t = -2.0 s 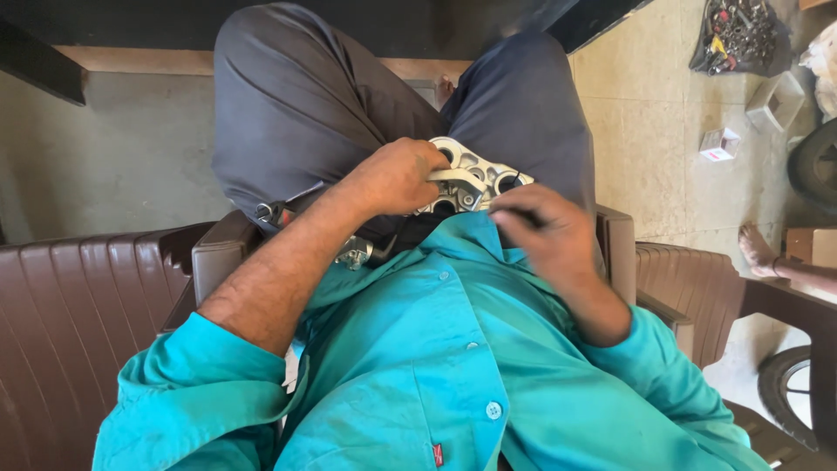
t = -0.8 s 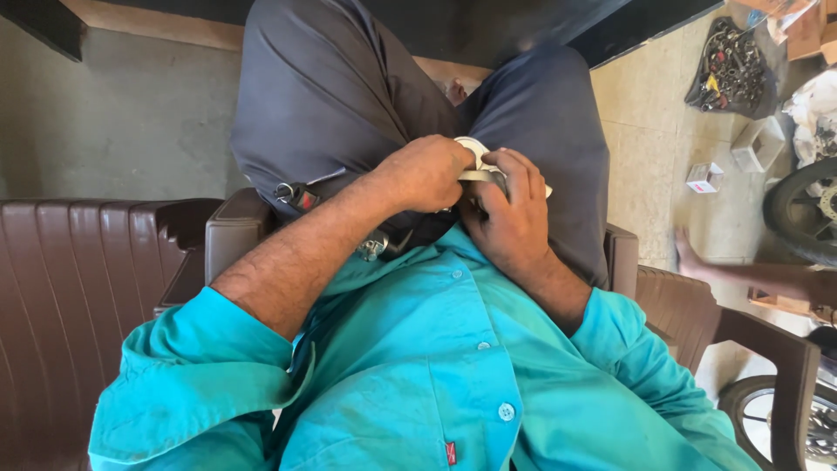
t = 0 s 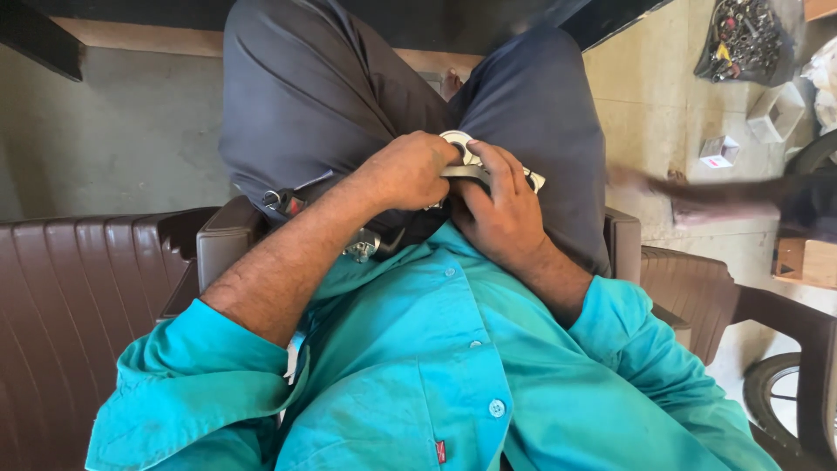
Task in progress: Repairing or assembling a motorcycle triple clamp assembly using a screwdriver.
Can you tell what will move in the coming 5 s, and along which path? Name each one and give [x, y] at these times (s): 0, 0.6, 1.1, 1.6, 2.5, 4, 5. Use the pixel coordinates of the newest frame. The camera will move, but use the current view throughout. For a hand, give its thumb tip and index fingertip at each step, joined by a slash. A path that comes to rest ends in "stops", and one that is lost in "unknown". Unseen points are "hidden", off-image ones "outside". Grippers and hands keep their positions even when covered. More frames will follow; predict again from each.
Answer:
silver motorcycle triple clamp: [462, 170] [461, 170] [466, 169] [475, 172] [514, 164] [524, 165] [505, 167]
left hand: [439, 183]/[449, 170] [440, 184]/[447, 171] [444, 176]/[451, 174] [446, 173]/[463, 167] [502, 159]/[507, 161] [529, 161]/[594, 140] [533, 171]/[612, 119]
right hand: [457, 199]/[459, 183] [455, 204]/[453, 186] [504, 171]/[511, 152] [515, 166]/[512, 130] [543, 179]/[549, 162] [513, 188]/[507, 176] [516, 176]/[513, 165]

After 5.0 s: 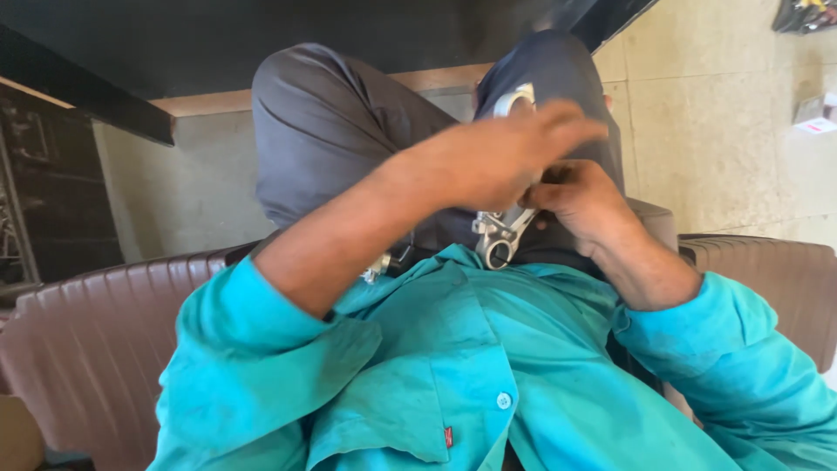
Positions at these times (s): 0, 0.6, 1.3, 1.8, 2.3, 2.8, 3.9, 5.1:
silver motorcycle triple clamp: [513, 183] [519, 157] [516, 162] [519, 164] [509, 160] [509, 159] [500, 163] [502, 166]
ignition switch with key and cable: [374, 268] [374, 268] [340, 194] [375, 150] [417, 172] [434, 172] [478, 169] [479, 181]
left hand: [532, 185]/[597, 125] [340, 263]/[329, 241] [306, 152]/[308, 156] [367, 162]/[352, 99] [406, 150]/[399, 126] [425, 213]/[433, 146] [466, 185]/[461, 144] [463, 189]/[470, 154]
right hand: [523, 191]/[521, 180] [529, 182]/[525, 175] [529, 184]/[524, 174] [529, 186]/[523, 176] [522, 185]/[516, 174] [519, 185]/[514, 172] [505, 189]/[499, 174] [502, 194]/[492, 178]

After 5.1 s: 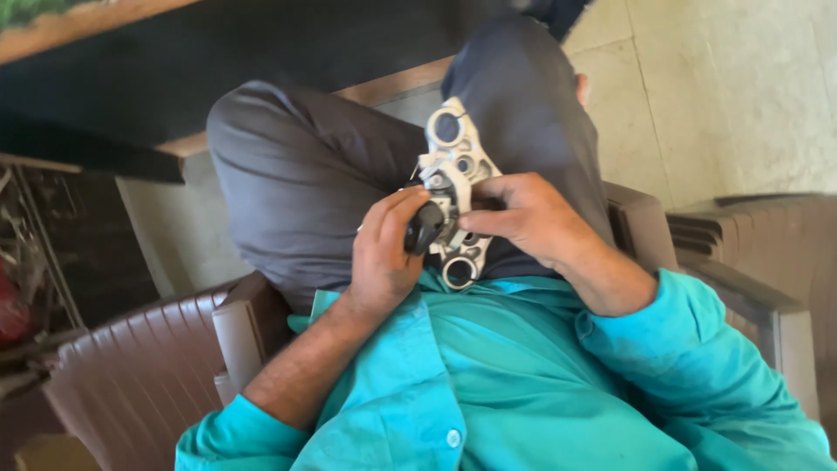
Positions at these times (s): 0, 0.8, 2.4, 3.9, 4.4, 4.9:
ignition switch with key and cable: [430, 221] [421, 206] [401, 196] [396, 193] [392, 191] [400, 196]
left hand: [423, 225]/[419, 193] [420, 229]/[407, 183] [427, 225]/[399, 172] [423, 225]/[398, 167] [421, 223]/[395, 167] [428, 226]/[404, 166]
right hand: [464, 223]/[455, 206] [481, 214]/[467, 196] [486, 181]/[495, 168] outside unknown

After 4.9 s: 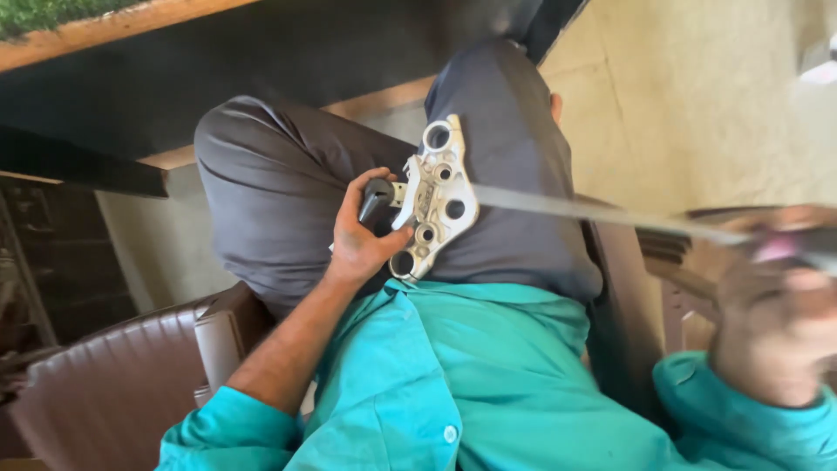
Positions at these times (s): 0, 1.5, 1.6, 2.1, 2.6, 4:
silver motorcycle triple clamp: [435, 200] [434, 212] [436, 216] [436, 229] [427, 221] [433, 213]
ignition switch with key and cable: [382, 200] [393, 202] [397, 205] [410, 217] [398, 217] [408, 194]
long screwdriver with purple and black handle: [706, 233] [634, 233] [637, 237] [632, 246] [613, 248] [598, 237]
left hand: [410, 230]/[385, 172] [412, 229]/[397, 180] [407, 223]/[401, 182] [417, 234]/[405, 194] [428, 263]/[382, 181] [403, 206]/[399, 171]
right hand: [822, 251]/outside [699, 269]/[735, 242] [692, 267]/[746, 227] [731, 282]/[722, 257] [663, 292]/[674, 262] [640, 280]/[640, 254]

